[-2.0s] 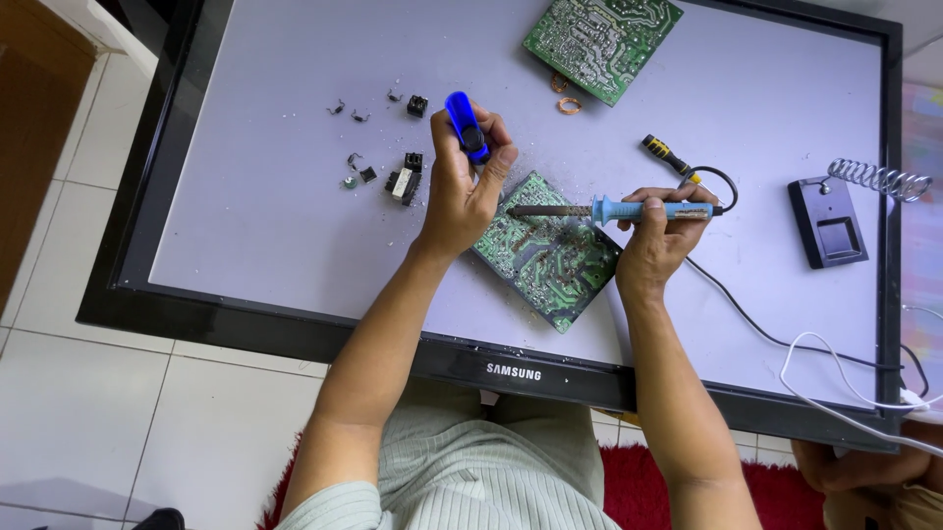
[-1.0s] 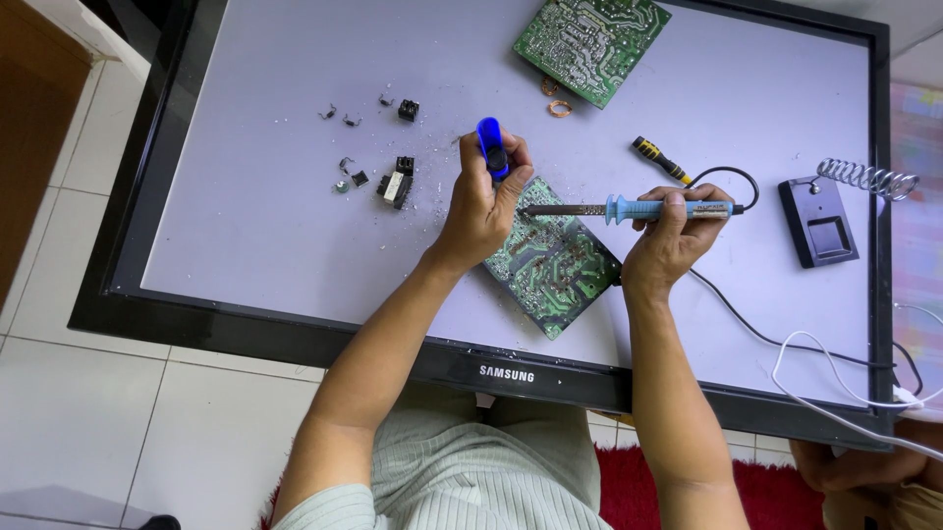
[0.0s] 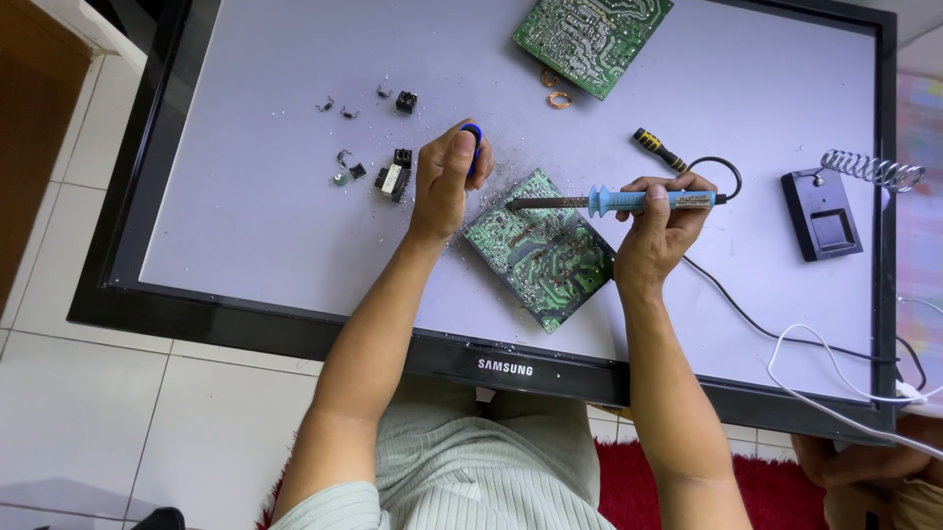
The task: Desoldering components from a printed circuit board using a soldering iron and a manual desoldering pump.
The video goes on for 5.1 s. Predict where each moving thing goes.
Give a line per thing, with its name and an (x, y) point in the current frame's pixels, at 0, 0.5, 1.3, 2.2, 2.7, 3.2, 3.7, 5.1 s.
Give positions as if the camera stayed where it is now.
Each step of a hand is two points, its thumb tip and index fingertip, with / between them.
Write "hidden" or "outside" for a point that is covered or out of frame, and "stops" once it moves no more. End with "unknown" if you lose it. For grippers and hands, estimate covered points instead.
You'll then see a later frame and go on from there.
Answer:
blue desoldering pump: (470, 150) (477, 136) (458, 133) (443, 128) (459, 133) (470, 139) (479, 142) (447, 132)
left hand: (468, 134)/(486, 176) (479, 129)/(497, 136) (489, 139)/(480, 126) (472, 129)/(457, 105) (491, 137)/(473, 114) (502, 146)/(487, 122) (510, 151)/(497, 127) (477, 132)/(466, 117)
right hand: (662, 184)/(675, 183) (653, 190)/(672, 186) (646, 208)/(671, 195) (647, 212)/(673, 198) (645, 212)/(673, 200) (646, 209)/(674, 197) (674, 192)/(700, 188) (653, 196)/(667, 191)

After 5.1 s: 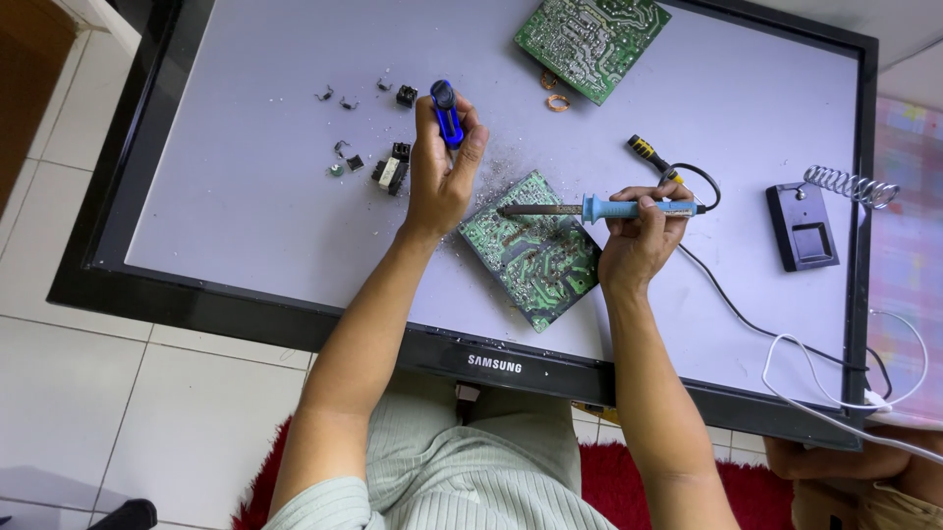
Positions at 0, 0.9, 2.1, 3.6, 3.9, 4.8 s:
blue desoldering pump: (449, 128) (455, 151) (445, 122) (472, 136) (478, 139) (482, 144)
left hand: (479, 130)/(468, 114) (441, 123)/(469, 170) (480, 132)/(466, 105) (502, 146)/(490, 116) (509, 149)/(498, 121) (515, 155)/(509, 139)
right hand: (646, 201)/(659, 197) (646, 197)/(664, 195) (638, 206)/(663, 203) (645, 195)/(663, 200) (666, 189)/(684, 192) (659, 185)/(672, 181)

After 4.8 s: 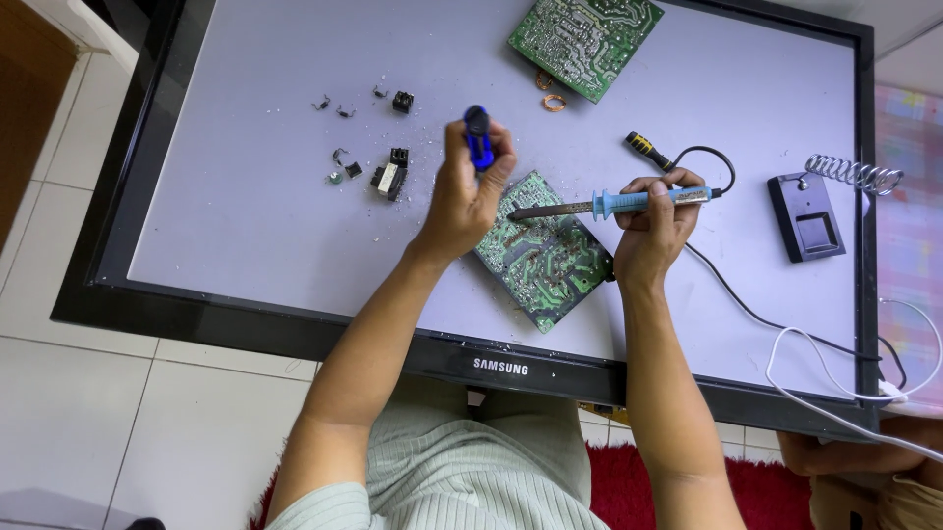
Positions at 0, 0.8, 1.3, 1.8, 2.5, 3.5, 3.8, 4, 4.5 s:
blue desoldering pump: (479, 147) (454, 156) (465, 137) (463, 134) (463, 133) (459, 131) (456, 131) (440, 135) (442, 133)
left hand: (512, 157)/(506, 141) (449, 128)/(470, 174) (474, 131)/(490, 140) (470, 131)/(488, 136) (469, 130)/(487, 134) (465, 127)/(484, 131) (463, 126)/(482, 129) (456, 123)/(464, 121) (475, 133)/(461, 99)
right hand: (659, 182)/(671, 178) (666, 178)/(678, 181) (656, 183)/(670, 192) (651, 184)/(664, 188) (653, 182)/(668, 187) (632, 186)/(646, 186) stops

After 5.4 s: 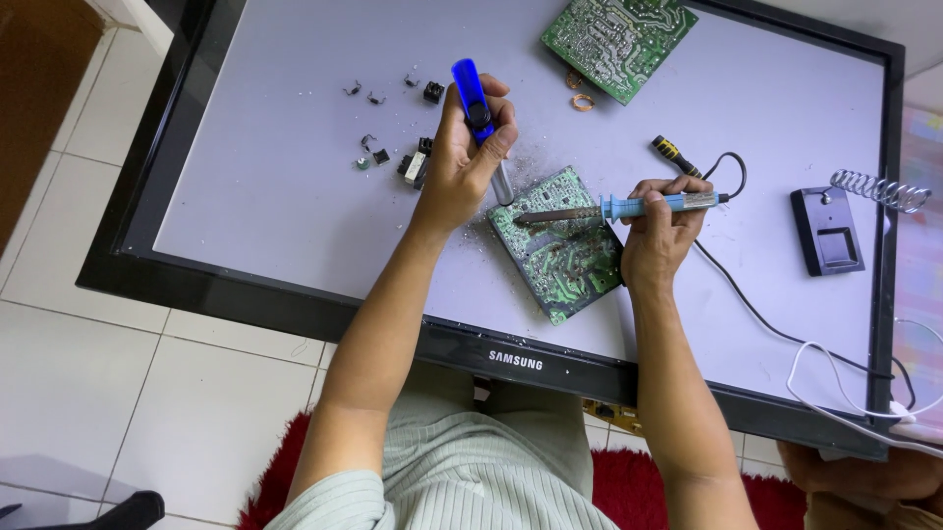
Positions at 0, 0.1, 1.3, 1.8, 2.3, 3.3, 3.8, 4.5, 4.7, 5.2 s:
blue desoldering pump: (480, 124) (481, 125) (506, 136) (528, 148) (477, 120) (482, 131) (480, 122) stops
left hand: (513, 127)/(504, 98) (513, 130)/(505, 99) (537, 146)/(532, 118) (555, 163)/(553, 149) (511, 123)/(502, 108) (490, 110)/(505, 129) (489, 113)/(507, 117) stops
right hand: (651, 192)/(671, 192) (651, 193)/(672, 192) (660, 188)/(676, 188) (671, 186)/(689, 185) (663, 184)/(678, 182) (648, 187)/(668, 186) (645, 196)/(665, 187) (658, 197)/(668, 186) (664, 198)/(673, 188) (641, 193)/(655, 185)

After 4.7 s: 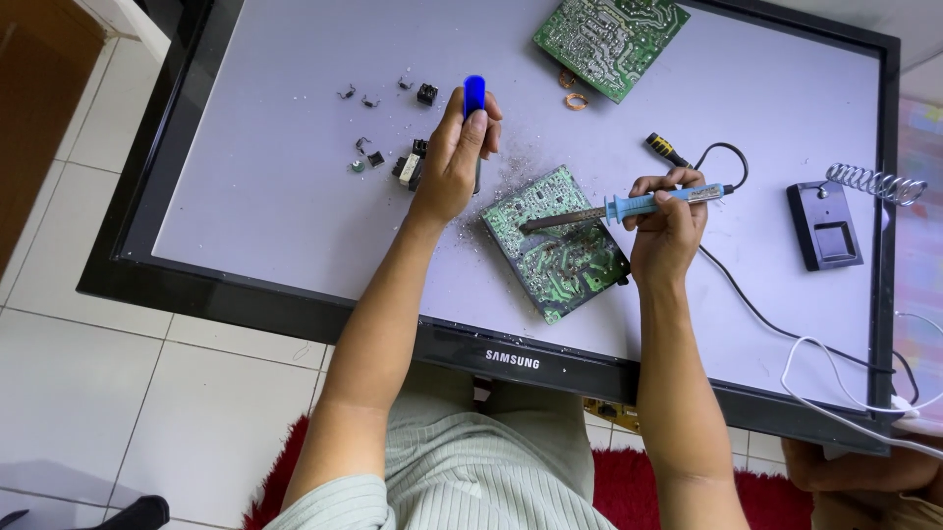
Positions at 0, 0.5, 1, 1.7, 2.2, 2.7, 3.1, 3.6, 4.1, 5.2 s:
blue desoldering pump: (474, 125) (472, 123) (475, 124) (475, 124) (475, 125) (485, 128) (464, 121) (490, 140) (509, 146) (467, 149)
light blue soldering iron: (625, 208) (604, 203) (609, 203) (609, 202) (610, 206) (611, 213) (608, 218) (610, 219) (637, 212) (664, 197)
left hand: (482, 114)/(500, 121) (480, 111)/(498, 118) (482, 112)/(500, 120) (483, 113)/(501, 120) (483, 113)/(501, 120) (503, 127)/(510, 128) (497, 130)/(488, 99) (523, 153)/(517, 128) (535, 161)/(530, 147) (461, 117)/(485, 161)
right hand: (659, 195)/(668, 185) (635, 191)/(649, 183) (639, 194)/(652, 184) (643, 194)/(654, 183) (640, 201)/(658, 186) (642, 209)/(666, 198) (637, 212)/(665, 209) (641, 203)/(666, 214) (681, 192)/(696, 197) (714, 183)/(724, 186)

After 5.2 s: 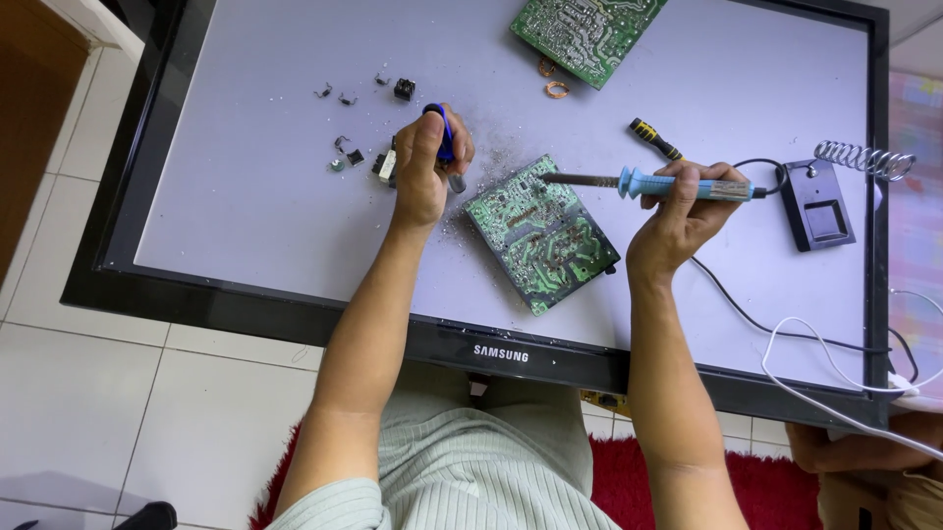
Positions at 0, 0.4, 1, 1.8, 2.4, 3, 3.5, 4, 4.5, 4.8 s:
blue desoldering pump: (442, 144) (458, 130) (441, 123) (473, 134) (493, 143) (525, 153) (471, 129) (437, 114) stops
light blue soldering iron: (647, 184) (644, 182) (632, 198) (619, 224) (642, 206) (649, 200) (634, 205) stops
left hand: (434, 112)/(462, 156) (466, 117)/(485, 124) (461, 111)/(465, 106) (507, 138)/(491, 113) (528, 151)/(517, 133) (554, 164)/(547, 151) (505, 132)/(499, 117) (458, 106)/(460, 104) stops
right hand: (696, 167)/(707, 170) (693, 167)/(695, 180) (670, 178)/(687, 184) (639, 218)/(674, 216) (674, 187)/(710, 187) (678, 184)/(711, 183) (671, 183)/(701, 180) (666, 189)/(691, 186) stops

